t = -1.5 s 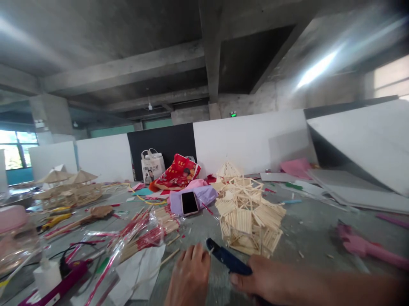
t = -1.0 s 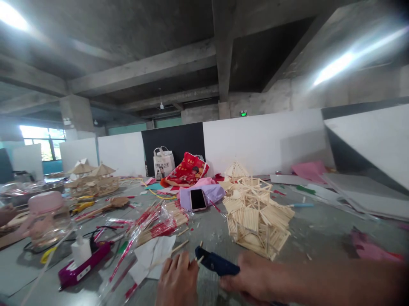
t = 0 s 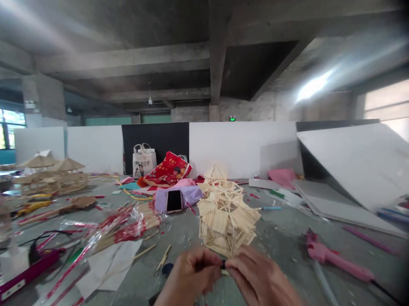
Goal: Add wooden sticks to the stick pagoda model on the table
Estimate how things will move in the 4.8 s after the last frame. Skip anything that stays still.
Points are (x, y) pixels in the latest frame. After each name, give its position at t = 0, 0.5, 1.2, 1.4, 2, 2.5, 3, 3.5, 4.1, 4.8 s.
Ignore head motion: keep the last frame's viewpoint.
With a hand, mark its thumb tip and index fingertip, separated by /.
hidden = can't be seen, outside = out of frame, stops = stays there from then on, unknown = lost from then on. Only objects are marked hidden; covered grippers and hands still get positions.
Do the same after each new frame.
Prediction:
short wooden stick: (224, 271) (242, 269) (234, 251) (230, 236) (229, 230) hidden hidden hidden hidden hidden
left hand: (223, 269)/(219, 268) (241, 253)/(233, 262) (233, 246)/(229, 261) (229, 236)/(225, 248) (229, 230)/(227, 240) (229, 234)/(227, 240) (227, 232)/(227, 240) (229, 234)/(226, 238) (231, 235)/(227, 240) (227, 237)/(228, 237)
right hand: (234, 267)/(227, 276) (259, 282)/(247, 246) (241, 255)/(235, 225) (256, 243)/(252, 224) (271, 255)/(260, 237) (244, 229)/(237, 219) (235, 228)/(231, 220) (233, 230)/(229, 224) (238, 227)/(232, 217) (234, 231)/(228, 218)

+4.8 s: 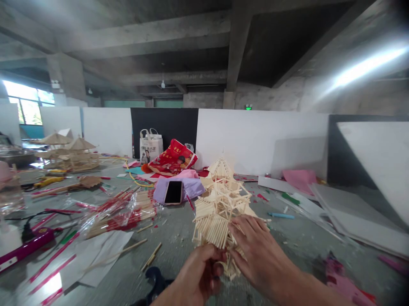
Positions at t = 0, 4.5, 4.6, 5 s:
short wooden stick: hidden (228, 281) (228, 278) (231, 260)
left hand: (222, 253)/(224, 252) (232, 279)/(228, 298) (234, 278)/(230, 297) (234, 256)/(233, 275)

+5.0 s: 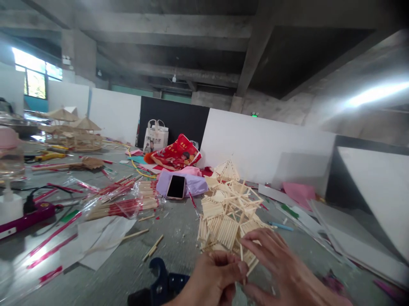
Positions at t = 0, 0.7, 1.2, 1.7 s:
left hand: (247, 258)/(242, 278) (225, 262)/(231, 257) (233, 257)/(235, 254) (233, 255)/(236, 257)
right hand: (250, 278)/(241, 247) (240, 246)/(235, 227) (243, 247)/(237, 227) (246, 248)/(239, 226)

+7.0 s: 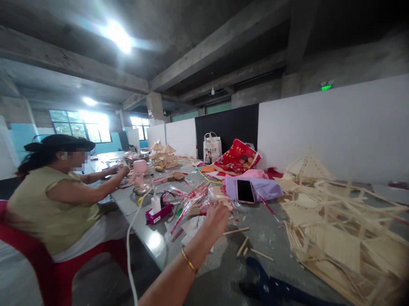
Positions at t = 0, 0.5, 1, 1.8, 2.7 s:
clear and red plastic packet of sticks: (204, 201) (210, 200) (210, 200) (214, 199) (216, 199)
left hand: (231, 218)/(229, 214) (214, 207)/(211, 201) (206, 197)/(208, 197) (212, 196)/(214, 197) (214, 196)/(216, 199)

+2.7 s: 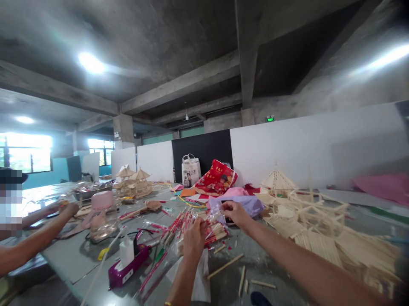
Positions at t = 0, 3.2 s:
left hand: (203, 222)/(205, 226) (228, 222)/(232, 234)
right hand: (219, 206)/(219, 207) (229, 190)/(230, 200)

